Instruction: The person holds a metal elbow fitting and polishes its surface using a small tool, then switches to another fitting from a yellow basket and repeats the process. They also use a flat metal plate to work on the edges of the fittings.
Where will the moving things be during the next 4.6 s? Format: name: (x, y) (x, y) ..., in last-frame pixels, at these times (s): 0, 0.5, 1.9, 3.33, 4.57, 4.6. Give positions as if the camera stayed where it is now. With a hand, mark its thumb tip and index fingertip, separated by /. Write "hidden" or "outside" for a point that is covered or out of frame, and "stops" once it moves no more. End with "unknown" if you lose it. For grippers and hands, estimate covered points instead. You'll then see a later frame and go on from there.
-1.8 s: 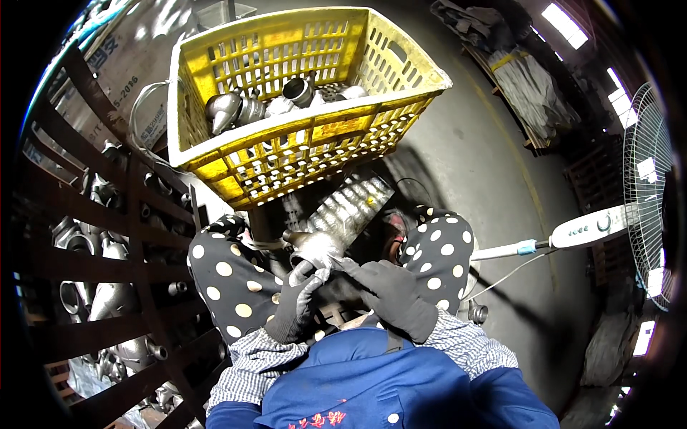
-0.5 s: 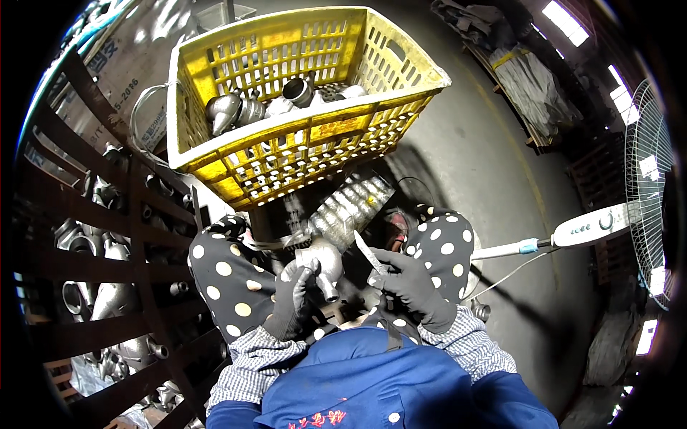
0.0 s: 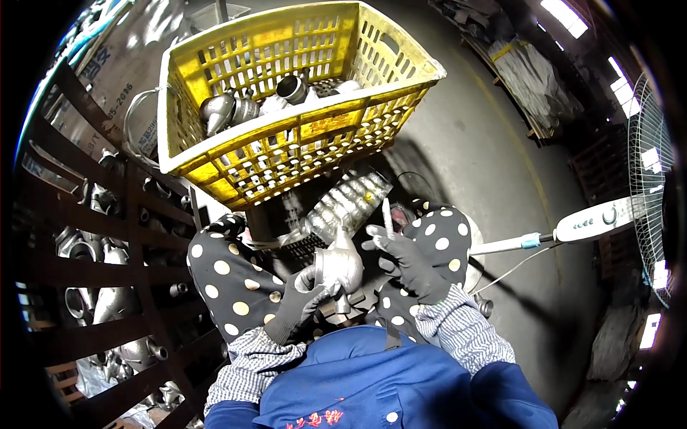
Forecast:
silver metal elbow fitting: (339, 269) (354, 278) (379, 254) (321, 246) stops
small metal scraper tool: (389, 225) (380, 221) (404, 219) (346, 273) (340, 265) (339, 264)
left hand: (331, 283)/(332, 271) (343, 285)/(343, 276) (360, 281)/(350, 245) (317, 275)/(319, 261) stops
right hand: (379, 239)/(370, 232) (362, 239)/(352, 240) (384, 223)/(358, 232) (372, 295)/(357, 272) (362, 290)/(344, 267) (361, 289)/(343, 266)

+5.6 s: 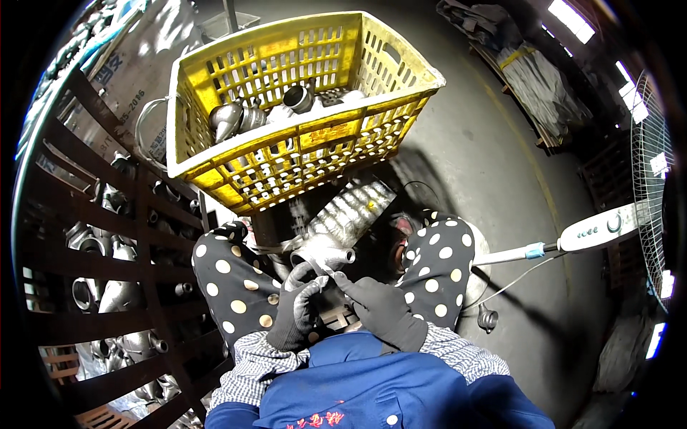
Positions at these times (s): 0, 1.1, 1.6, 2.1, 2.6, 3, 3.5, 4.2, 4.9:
silver metal elbow fitting: (321, 254) (327, 256) (333, 260) (330, 264) (355, 282) (351, 274) (355, 266) (354, 256) (338, 282)
small metal scraper tool: (335, 276) (345, 285) (347, 293) (349, 284) (369, 234) (386, 232) (394, 230) (406, 233) (369, 235)
left hand: (320, 282)/(319, 262) (324, 283)/(325, 266) (324, 285)/(327, 266) (323, 282)/(323, 269) (335, 288)/(334, 286) (326, 274)/(326, 268) (335, 284)/(333, 256) (349, 307)/(348, 282) (318, 265)/(328, 270)
right hand: (352, 298)/(338, 277) (344, 301)/(339, 261) (348, 303)/(335, 277) (366, 295)/(350, 279) (364, 245)/(349, 251) (368, 249)/(358, 252) (378, 243)/(368, 244) (385, 238)/(379, 241) (365, 250)/(361, 238)

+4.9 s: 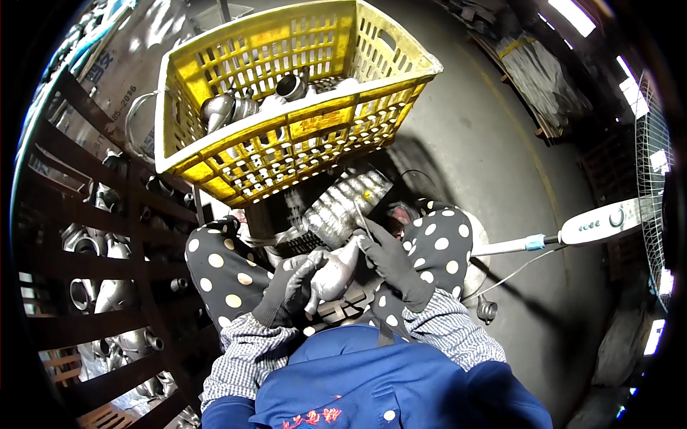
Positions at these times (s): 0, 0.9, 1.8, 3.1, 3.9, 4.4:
silver metal elbow fitting: (333, 275) (317, 263) (324, 265) hidden hidden hidden
small metal scraper tool: (365, 226) (338, 276) (360, 237) hidden hidden hidden
left hand: (313, 257)/(323, 263) (295, 251)/(306, 253) (306, 266)/(308, 255) (213, 156)/(207, 125) (330, 250)/(314, 213) (323, 240)/(316, 217)
right hand: (361, 241)/(357, 229) (360, 287)/(344, 271) (348, 252)/(346, 239) (373, 227)/(371, 221) (394, 214)/(395, 214) (396, 216)/(399, 217)

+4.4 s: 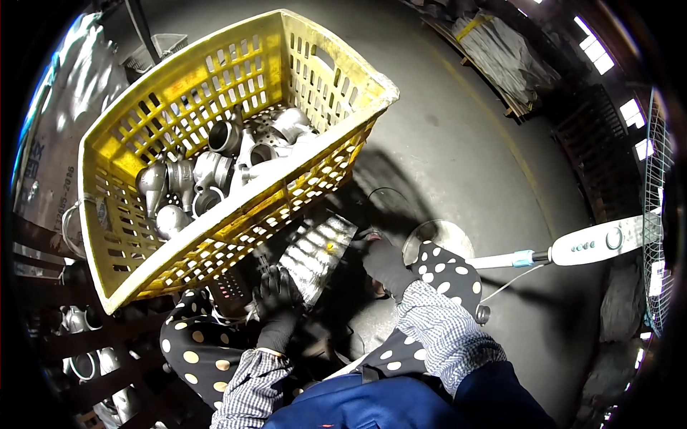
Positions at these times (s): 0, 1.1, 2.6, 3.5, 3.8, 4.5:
small metal scraper tool: hidden hidden (343, 290) (346, 323) (350, 322) (341, 313)
flat rectangular metal plate: (315, 256) (316, 256) (310, 344) (304, 357) stops
left hand: (295, 295)/(283, 274) (294, 291)/(283, 272) (279, 361)/(279, 349) (275, 384)/(271, 366) (273, 383)/(269, 365) (278, 385)/(273, 367)
right hand: (367, 258)/(370, 257) (367, 254)/(365, 249) (357, 305)/(348, 288) (364, 334)/(351, 320) (367, 335)/(354, 321) (357, 327)/(342, 314)

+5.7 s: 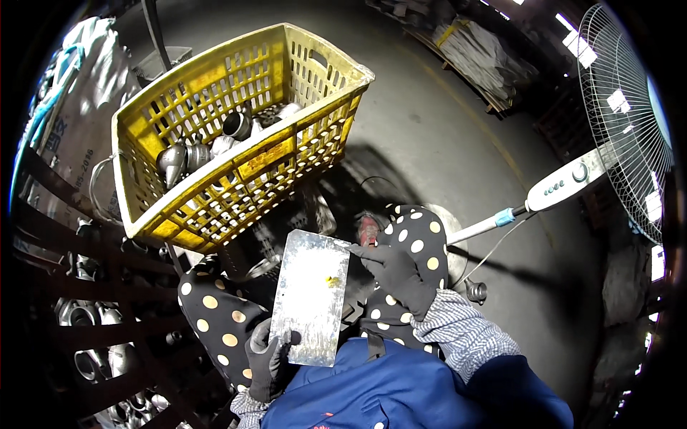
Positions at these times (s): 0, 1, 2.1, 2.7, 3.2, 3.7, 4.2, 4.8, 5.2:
small metal scraper tool: (352, 248) (332, 267) (340, 278) (347, 238) (357, 247) (362, 254) (365, 264) (362, 236) (354, 222)
right hand: (363, 270)/(351, 256) (345, 275)/(331, 265) (357, 283)/(343, 272) (362, 255)/(353, 242) (363, 242)/(343, 238) (365, 247)/(350, 250) (372, 270)/(359, 258) (377, 241)/(365, 230) (377, 230)/(359, 219)

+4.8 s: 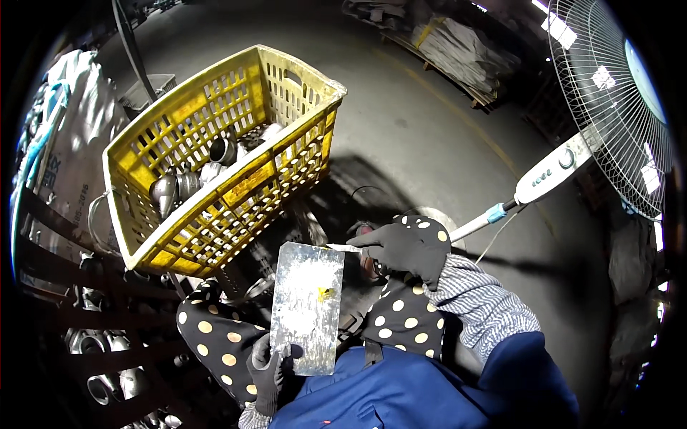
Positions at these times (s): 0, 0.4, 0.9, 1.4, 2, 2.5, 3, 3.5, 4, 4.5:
small metal scraper tool: (351, 249) (342, 236) (341, 239) (348, 240) (347, 247) hidden hidden hidden hidden (346, 252)
flat rectangular metal plate: (307, 308) (308, 307) (308, 307) (309, 307) (293, 264) (300, 249) (303, 255) (309, 247) stops
left hand: (279, 349)/(269, 333) (279, 349)/(270, 334) (280, 348)/(273, 334) (280, 346)/(274, 333) (266, 273)/(269, 273) (248, 254)/(253, 255) (233, 273)/(240, 262) (270, 263)/(268, 254) (268, 264)/(262, 257) (263, 262)/(257, 257)
right hand: (366, 253)/(353, 242) (365, 242)/(346, 233) (372, 233)/(343, 232) (376, 234)/(349, 232) (359, 255)/(347, 243) (341, 257)/(337, 253) (340, 254)/(339, 255) (344, 251)/(344, 249) (347, 252)/(348, 250) (345, 248)/(338, 247)

